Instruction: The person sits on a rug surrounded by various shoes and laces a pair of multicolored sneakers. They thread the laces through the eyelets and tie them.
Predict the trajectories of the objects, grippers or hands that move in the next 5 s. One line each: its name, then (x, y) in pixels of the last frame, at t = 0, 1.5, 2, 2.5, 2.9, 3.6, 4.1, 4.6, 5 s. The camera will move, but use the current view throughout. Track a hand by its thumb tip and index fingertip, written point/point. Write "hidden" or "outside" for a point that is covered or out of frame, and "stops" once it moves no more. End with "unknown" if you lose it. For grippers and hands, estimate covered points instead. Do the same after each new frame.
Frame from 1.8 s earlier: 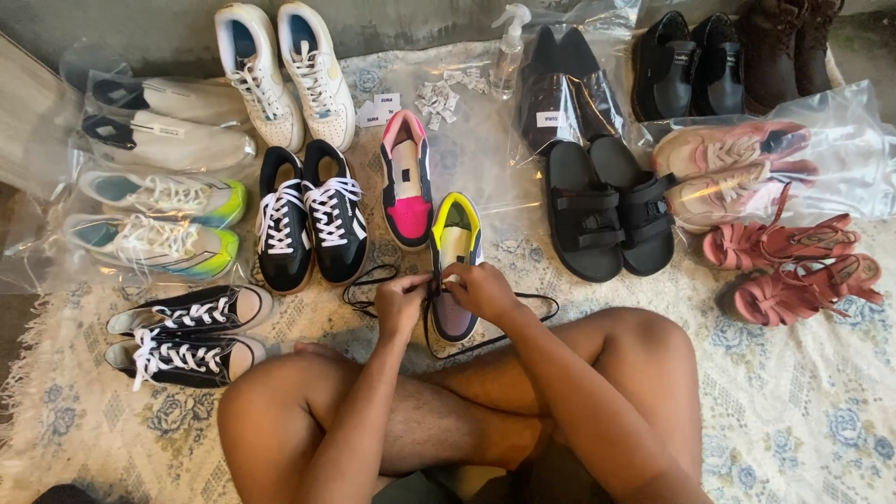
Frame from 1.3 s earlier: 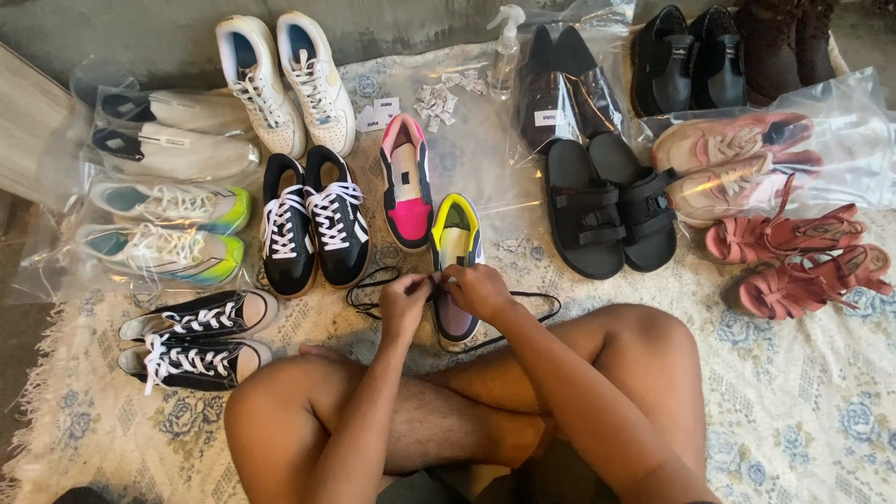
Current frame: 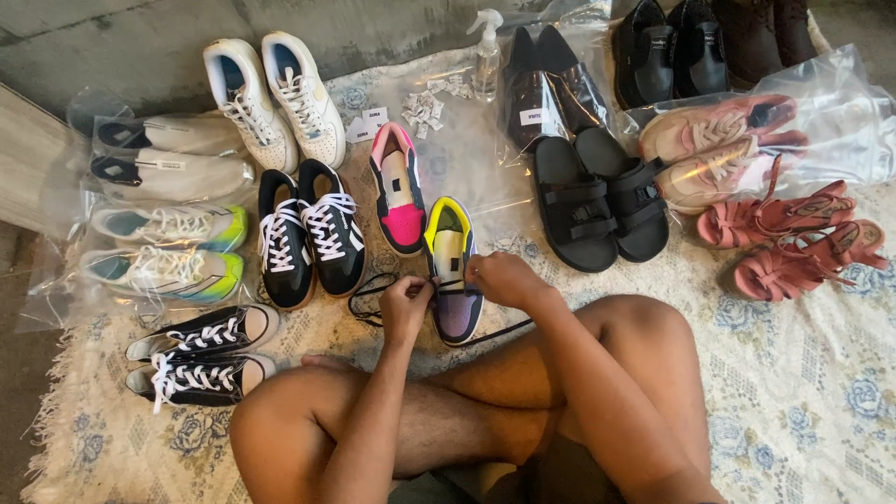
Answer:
black shoelace: (473, 337) (440, 289) (429, 295) (379, 297) (378, 301) (387, 299) (394, 299) stops
left hand: (432, 280)/(427, 286) (421, 284)/(427, 284) (410, 291)/(406, 294) (257, 293)/(291, 318) (271, 287)/(297, 315) (319, 289)/(316, 294) (340, 287)/(328, 291) (346, 300)/(321, 301) (350, 316)/(314, 281)
right hand: (472, 279)/(477, 277) (451, 281)/(460, 281) (451, 287)/(461, 288) stops

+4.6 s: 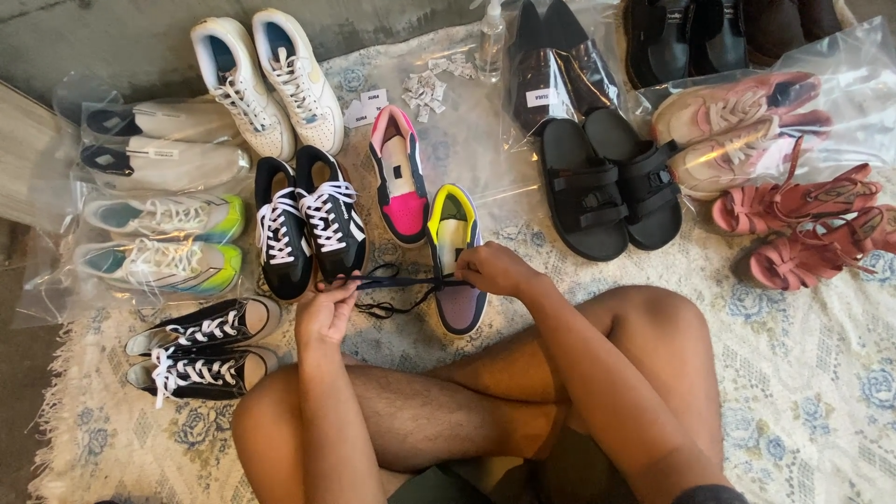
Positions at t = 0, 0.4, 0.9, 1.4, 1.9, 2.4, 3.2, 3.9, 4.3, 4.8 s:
black shoelace: (399, 283) (402, 288) (403, 289) (412, 289) (433, 282) (445, 278) (475, 268) (498, 239) (485, 248) (454, 273)
left hand: (350, 285)/(324, 286) (354, 301)/(317, 266) (364, 297)/(342, 267) (381, 286)/(381, 283) (421, 278)/(409, 287) (451, 279)/(445, 270) (447, 282)/(443, 274) (445, 279)/(446, 274) (450, 293)/(437, 292) (446, 277)/(432, 283)
right hand: (459, 273)/(463, 273) (460, 274)/(463, 274) (461, 273)/(463, 273) (462, 274)/(465, 274) (460, 272)/(464, 272) (462, 271)/(467, 272) (516, 260)/(513, 266) (540, 229)/(539, 229) (527, 193)/(524, 200) (459, 276)/(460, 268)

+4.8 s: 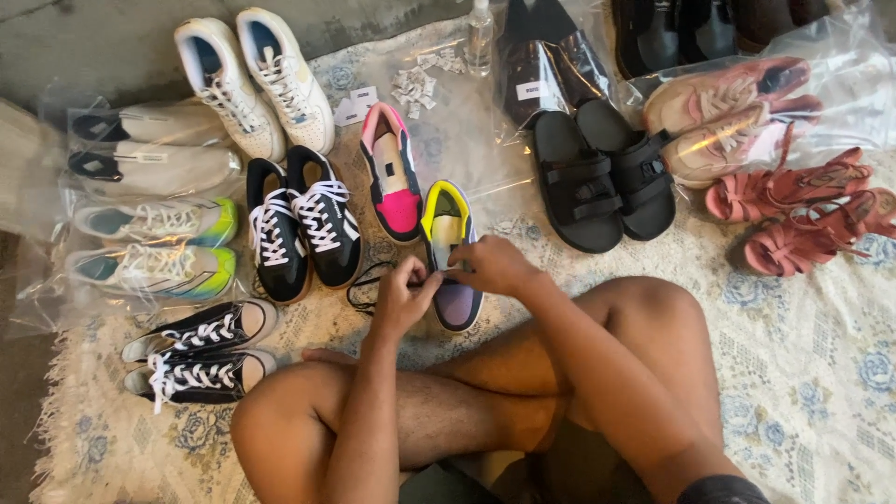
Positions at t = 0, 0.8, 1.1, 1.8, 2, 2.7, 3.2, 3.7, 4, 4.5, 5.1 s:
black shoelace: (448, 272) (451, 272) (467, 268) (499, 260) (499, 259) (521, 255) (498, 234) (455, 259) (451, 264) (426, 206) (419, 178)
left hand: (440, 276)/(426, 283) (433, 264)/(438, 252) (430, 264)/(436, 255) (436, 274)/(442, 254) (435, 281)/(443, 257) (438, 286)/(441, 261) (440, 287)/(441, 263) (449, 284)/(446, 264) (446, 283)/(444, 265) (444, 281)/(440, 271) (448, 259)/(441, 264)
right hand: (453, 275)/(454, 267) (468, 271)/(474, 272) (500, 260)/(498, 267) (541, 249)/(535, 254) (543, 250)/(536, 256) (577, 245)/(567, 250) (548, 230)/(539, 231) (455, 232)/(450, 227) (452, 238)/(444, 234) (432, 154)/(429, 155) (440, 199)/(431, 178)

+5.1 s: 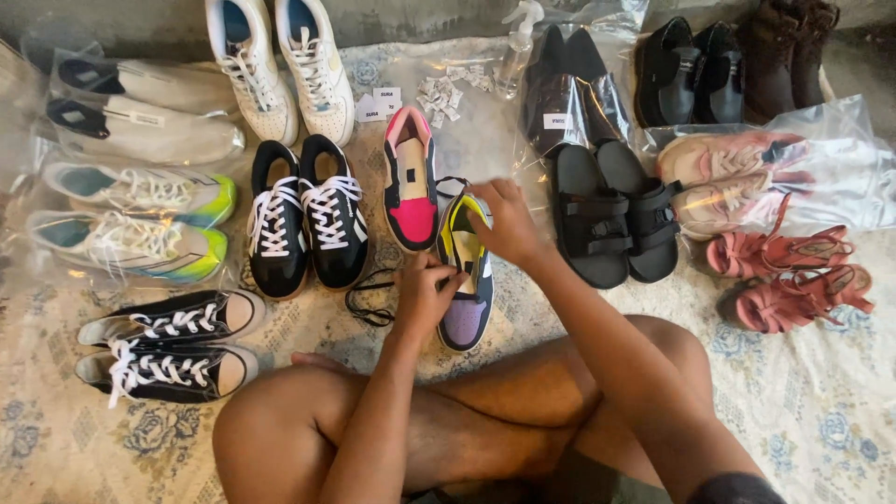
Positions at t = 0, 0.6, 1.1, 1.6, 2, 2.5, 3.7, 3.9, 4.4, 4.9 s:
black shoelace: (454, 189) (479, 201) stops
left hand: (468, 273)/(458, 276) (500, 225)/(495, 232) (463, 289)/(455, 291) (451, 307)/(442, 307) (445, 307)/(439, 309) (464, 297)/(442, 293) (444, 290)/(437, 294) stops
right hand: (470, 212)/(464, 190) (470, 306)/(472, 296) (474, 296)/(475, 295) (469, 287)/(474, 289) (472, 287)/(478, 289) (472, 288)/(484, 289) (478, 293)/(483, 298) (475, 281)/(478, 284) (480, 290)/(482, 294) (482, 295)/(484, 289)

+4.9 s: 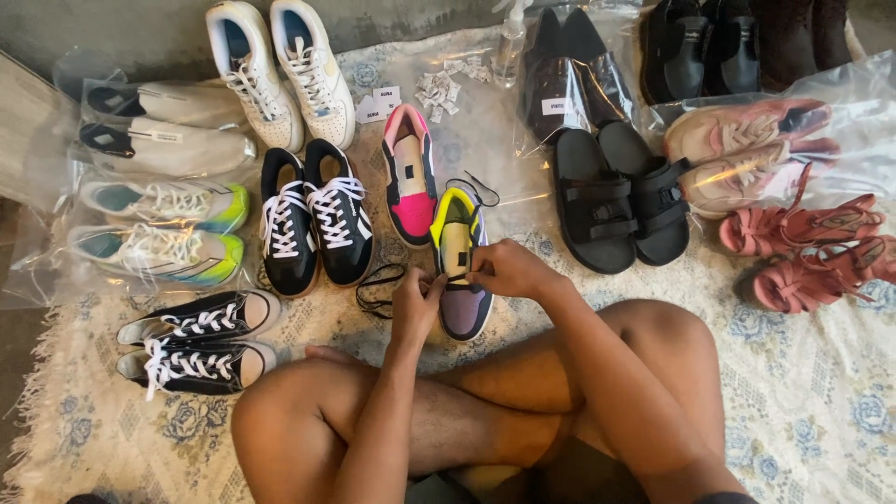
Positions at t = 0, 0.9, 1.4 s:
black shoelace: (472, 190) (477, 160) (485, 170)
left hand: (440, 275)/(430, 283) (443, 290)/(442, 303) (448, 292)/(448, 299)
right hand: (476, 280)/(479, 274) (478, 125)/(475, 108) (499, 291)/(495, 281)

